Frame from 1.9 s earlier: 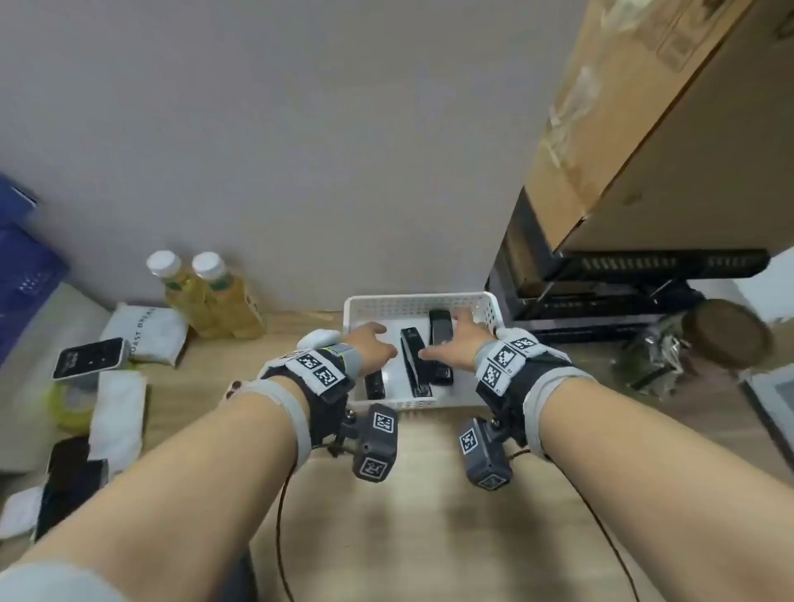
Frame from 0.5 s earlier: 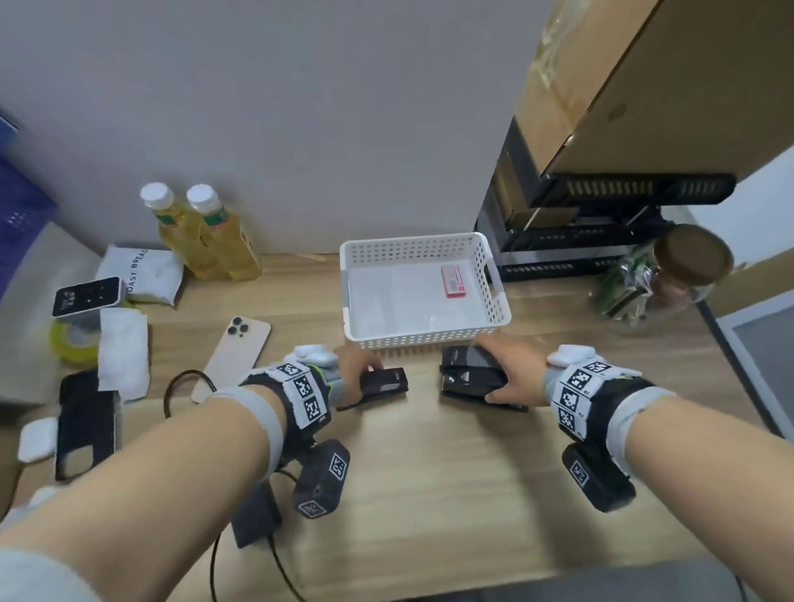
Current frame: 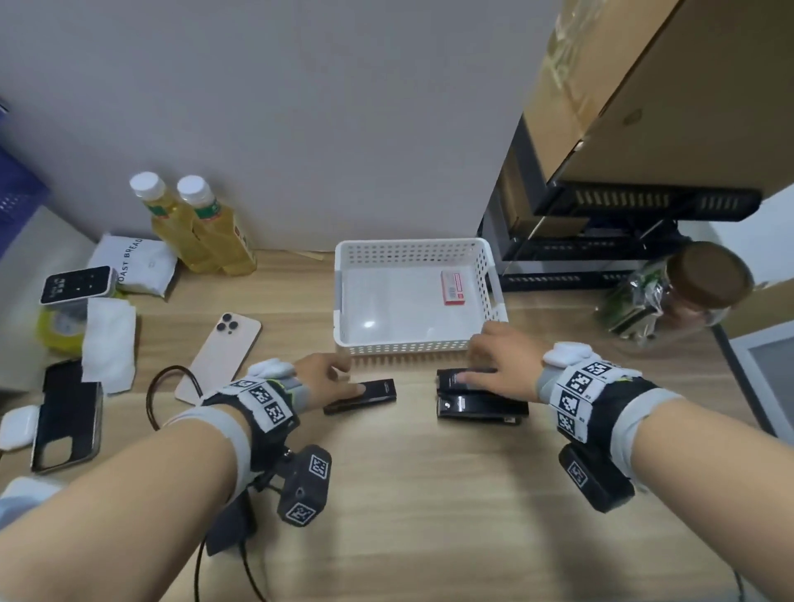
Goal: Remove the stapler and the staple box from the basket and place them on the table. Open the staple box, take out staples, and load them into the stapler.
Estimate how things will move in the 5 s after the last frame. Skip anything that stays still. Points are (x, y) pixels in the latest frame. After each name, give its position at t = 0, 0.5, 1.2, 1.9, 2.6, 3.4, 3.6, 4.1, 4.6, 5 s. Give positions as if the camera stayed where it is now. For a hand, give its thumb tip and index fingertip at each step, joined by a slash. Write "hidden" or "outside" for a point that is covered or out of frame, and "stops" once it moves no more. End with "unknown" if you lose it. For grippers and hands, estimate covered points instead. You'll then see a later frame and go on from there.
red and white staple box: (453, 287) (424, 309) (366, 355) (365, 446) (353, 437) (352, 446) (355, 439) (352, 423) (330, 460) (317, 453)
inner cardboard staple tray: hidden hidden hidden hidden hidden hidden hidden (380, 415) (364, 445) (369, 436)
left hand: (363, 386)/(348, 370) (348, 394)/(341, 382) (344, 377)/(340, 373) (323, 364)/(325, 368) (318, 357)/(319, 368) (349, 433)/(347, 404) (348, 425)/(347, 400) (346, 417)/(346, 389) (325, 433)/(327, 411) (313, 427)/(316, 402)
right hand: (459, 378)/(473, 362) (438, 299)/(448, 269) (376, 347)/(361, 327) (368, 421)/(352, 426) (360, 411)/(363, 409) (371, 423)/(371, 410) (379, 413)/(375, 407) (377, 406)/(377, 395) (370, 429)/(371, 417) (380, 423)/(382, 406)

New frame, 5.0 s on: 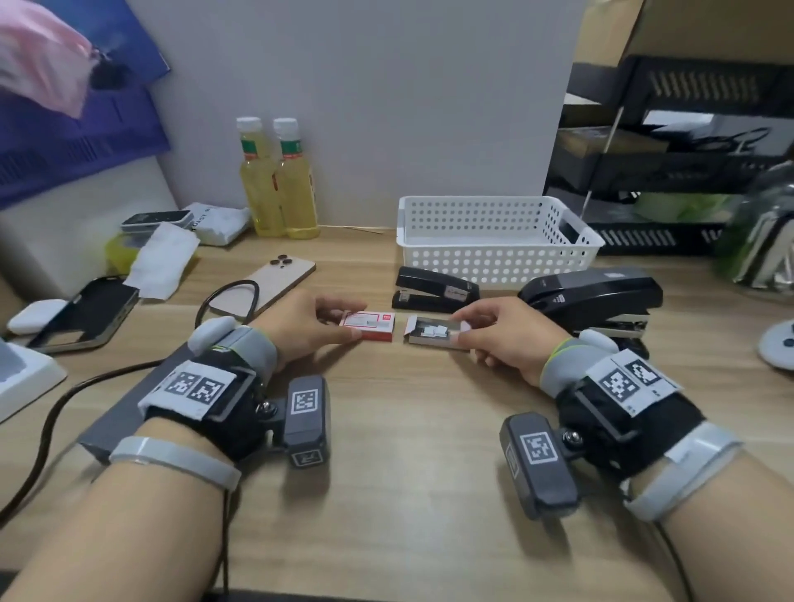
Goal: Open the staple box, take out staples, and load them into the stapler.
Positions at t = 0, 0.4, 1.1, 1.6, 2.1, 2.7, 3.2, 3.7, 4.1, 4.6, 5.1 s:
small black stapler: (435, 289) (425, 290) (424, 299) (416, 302) (351, 280) stops
metal staple strips: (434, 330) (432, 330) (432, 330) (432, 330) (440, 333) (437, 330) (428, 280) (371, 268) (369, 262) (373, 266) (361, 261)
left hand: (362, 332)/(368, 305) (384, 305)/(386, 282) (383, 300)/(377, 297) (372, 290)/(371, 283) (435, 335)/(440, 324) (430, 335)/(439, 324) (419, 275)/(425, 273) (387, 247)/(400, 256) (382, 250)/(396, 254) (386, 254)/(396, 259) (375, 250)/(380, 254)
right hand: (448, 338)/(449, 323) (435, 282)/(424, 266) (467, 246)/(461, 229) (479, 284)/(471, 282) (452, 342)/(447, 327) (443, 334)/(444, 332) (436, 278)/(436, 276) (376, 260)/(384, 254) (381, 251)/(385, 247) (393, 255)/(392, 250) (392, 251)/(395, 246)

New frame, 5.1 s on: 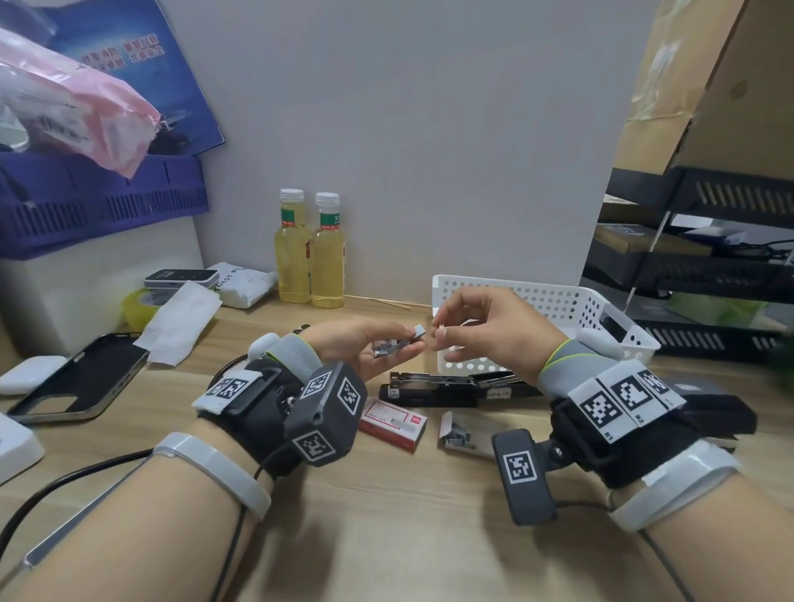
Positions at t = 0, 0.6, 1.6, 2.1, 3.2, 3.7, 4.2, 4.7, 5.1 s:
metal staple strips: (398, 343) (390, 367) stops
left hand: (418, 334)/(419, 337) (415, 358)/(411, 365) (392, 351)/(407, 353) (401, 358)/(404, 359) (404, 349)/(410, 358) stops
right hand: (437, 337)/(440, 331) (419, 370)/(408, 362) (407, 381)/(391, 376) (414, 372)/(403, 371) (420, 376)/(411, 378) (417, 378)/(396, 383) (417, 361)/(413, 364) (416, 358)/(415, 344) (410, 360)/(407, 355)

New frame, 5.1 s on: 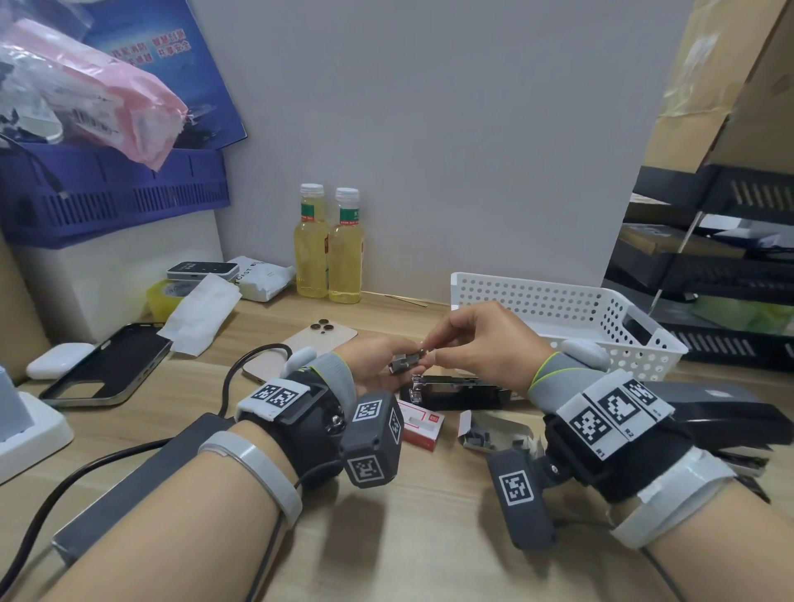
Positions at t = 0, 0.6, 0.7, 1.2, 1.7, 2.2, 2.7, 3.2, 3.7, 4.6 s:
left hand: (419, 349)/(425, 355) (412, 355)/(416, 352) (412, 355)/(416, 353) (423, 347)/(429, 352) (433, 343)/(432, 353) (406, 365)/(423, 351) (407, 361)/(428, 352) (412, 368)/(427, 361) (414, 370)/(433, 367) (416, 378)/(404, 393)
right hand: (429, 358)/(427, 352) (429, 380)/(416, 372) (429, 380)/(416, 371) (435, 344)/(426, 339) (436, 346)/(436, 345) (429, 378)/(430, 375) (433, 361)/(422, 365) (412, 379)/(410, 372) (420, 379)/(412, 364) (444, 375)/(432, 373)

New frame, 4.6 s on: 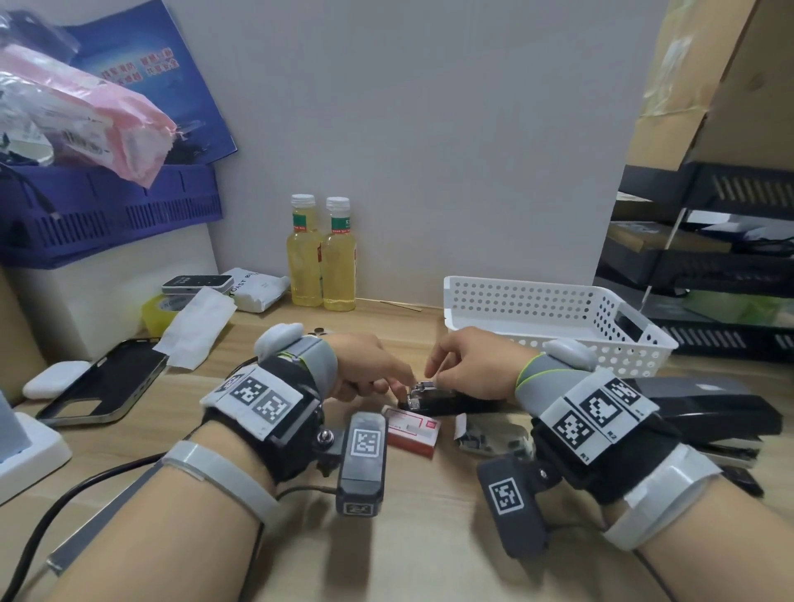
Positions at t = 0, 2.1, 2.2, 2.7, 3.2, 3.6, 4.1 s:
left hand: (411, 383)/(400, 398) (423, 370)/(423, 368) (422, 353)/(430, 362) (431, 357)/(436, 374) (402, 361)/(412, 359) (393, 380)/(417, 370) (410, 349)/(428, 357)
right hand: (439, 379)/(427, 377) (407, 347)/(406, 340) (416, 347)/(409, 331) (429, 367)/(441, 359) (427, 382)/(431, 377) (422, 386)/(428, 379) (421, 353)/(422, 348)

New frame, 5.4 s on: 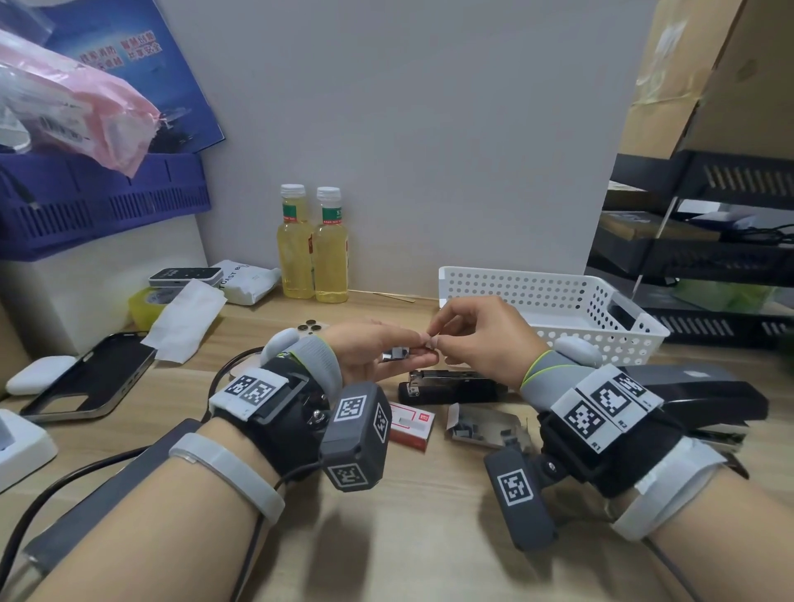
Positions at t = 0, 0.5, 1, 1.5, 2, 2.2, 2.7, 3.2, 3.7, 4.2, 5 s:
metal staple strips: (396, 354) (398, 351) (398, 350) (399, 350) (411, 346) (413, 345) (413, 347) (399, 340) (396, 340) (397, 350) (436, 344)
left hand: (427, 343)/(434, 349) (428, 341)/(433, 347) (405, 347)/(423, 337) (423, 328)/(437, 345) (430, 320)/(440, 340) (431, 319)/(442, 339) (434, 316)/(449, 350) (422, 313)/(435, 338) (420, 321)/(434, 339) (422, 334)/(440, 341) (441, 351)/(442, 340)
right hand: (432, 341)/(431, 337) (439, 342)/(433, 330) (450, 373)/(442, 367) (442, 348)/(441, 343) (430, 329)/(434, 328) (432, 325)/(434, 322) (434, 334)/(435, 325) (458, 369)/(462, 362) (463, 375)/(467, 367) (468, 352)/(461, 359) (438, 344)/(443, 348)

